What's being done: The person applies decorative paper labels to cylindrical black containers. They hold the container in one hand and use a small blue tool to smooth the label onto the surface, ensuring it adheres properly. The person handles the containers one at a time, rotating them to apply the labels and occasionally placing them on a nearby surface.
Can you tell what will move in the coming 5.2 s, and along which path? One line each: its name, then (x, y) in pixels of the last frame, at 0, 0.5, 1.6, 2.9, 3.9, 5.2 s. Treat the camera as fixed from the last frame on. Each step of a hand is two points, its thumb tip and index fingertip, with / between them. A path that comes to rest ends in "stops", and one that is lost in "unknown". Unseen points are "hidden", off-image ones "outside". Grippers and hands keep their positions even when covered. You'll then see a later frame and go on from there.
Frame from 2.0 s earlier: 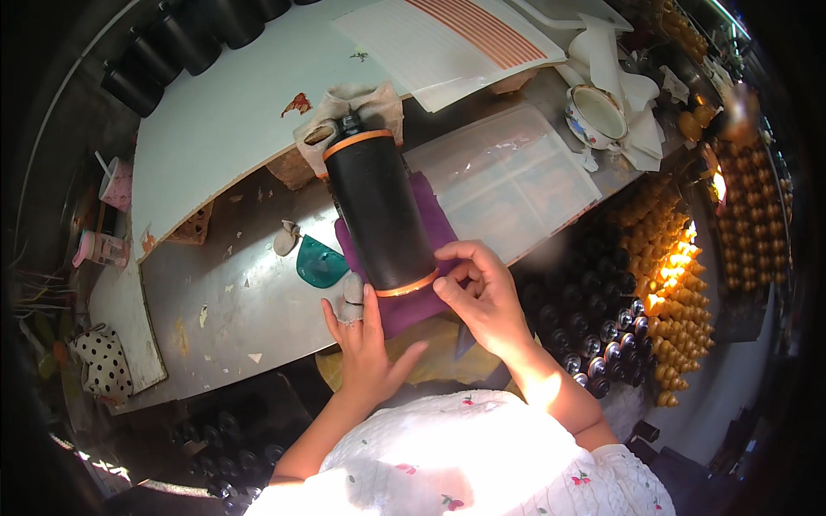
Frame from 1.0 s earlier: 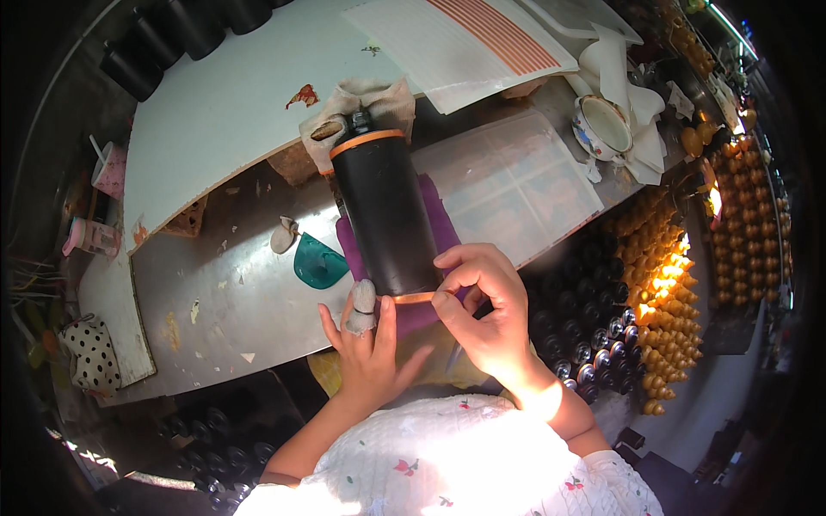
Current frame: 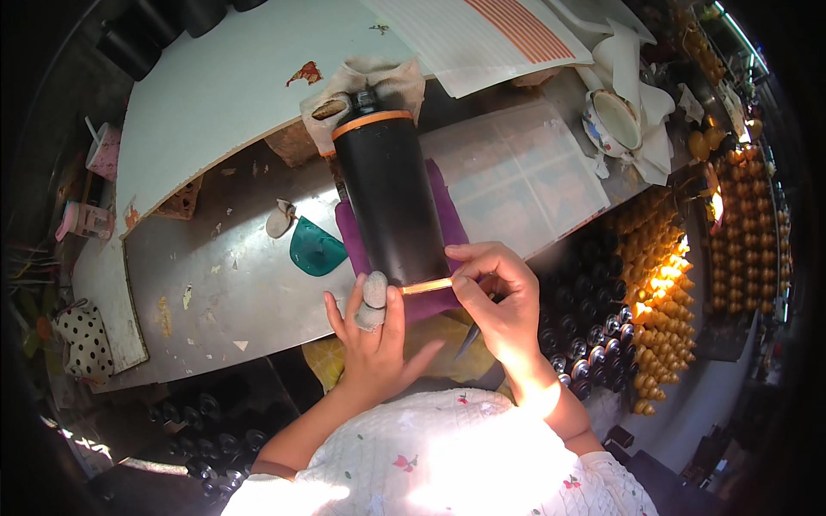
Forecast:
black cylindrical bottle with orange trim: (391, 199) (388, 199) (378, 195) (755, 294) hidden (397, 166)
left hand: (435, 343)/(397, 287) (437, 333)/(396, 278) (420, 298)/(375, 235) (418, 269)/(362, 201) (430, 266)/(369, 201) (388, 284)/(366, 230)
right hand: (457, 280)/(464, 285) (459, 277)/(463, 280) (442, 270)/(452, 273) (397, 238)/(399, 223) (394, 239)/(393, 210) (407, 283)/(452, 223)

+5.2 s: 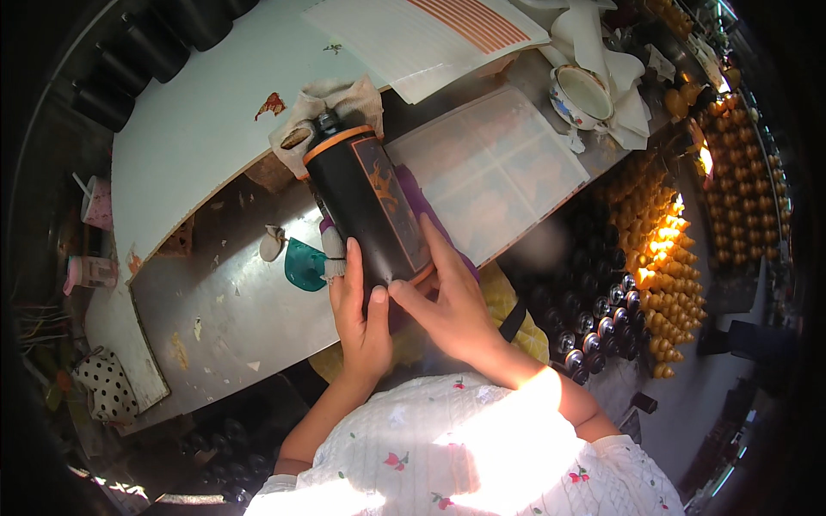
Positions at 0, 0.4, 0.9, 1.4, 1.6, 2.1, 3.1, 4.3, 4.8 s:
left hand: (377, 289)/(349, 242) (379, 289)/(350, 240) (383, 287)/(350, 240) (386, 296)/(346, 245) (409, 339)/(362, 283) (433, 351)/(397, 291) (428, 346)/(396, 296) (438, 339)/(397, 281) (433, 336)/(409, 290)
right hand: (393, 286)/(430, 223) (395, 284)/(428, 224) (396, 280)/(427, 223) (422, 268)/(427, 225) (428, 268)/(429, 226) stops

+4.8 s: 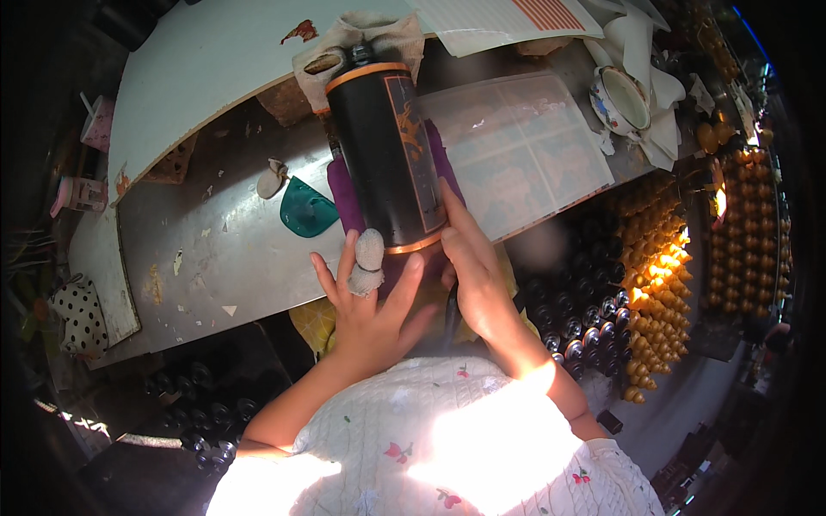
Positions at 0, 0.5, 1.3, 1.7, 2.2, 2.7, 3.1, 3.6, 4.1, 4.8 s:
left hand: (427, 309)/(415, 254) (431, 304)/(436, 250) (429, 318)/(392, 262) (428, 318)/(365, 246) (433, 314)/(368, 244) (440, 318)/(442, 263) (386, 286)/(332, 243) (369, 256)/(345, 196) (370, 217)/(362, 153) (427, 101)/(428, 31)
right hand: (447, 232)/(447, 185) (453, 230)/(442, 186) (453, 237)/(439, 191) (447, 237)/(436, 186) (449, 236)/(435, 184) (462, 226)/(453, 179) (482, 157)/(482, 134) (515, 328)/(521, 321) (526, 285)/(523, 282) (562, 338)/(552, 339)

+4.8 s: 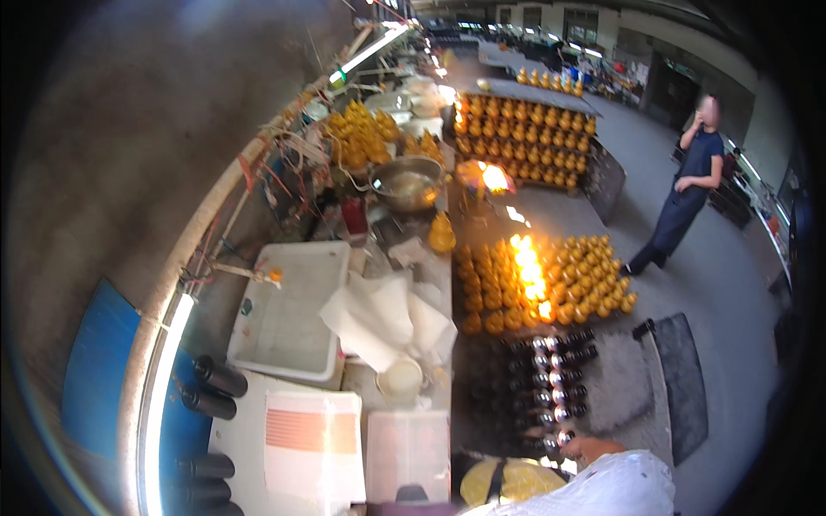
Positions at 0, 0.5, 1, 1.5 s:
right hand: (536, 427)/(536, 430) (592, 452)/(588, 456) (601, 503)/(598, 507) (642, 484)/(639, 486)

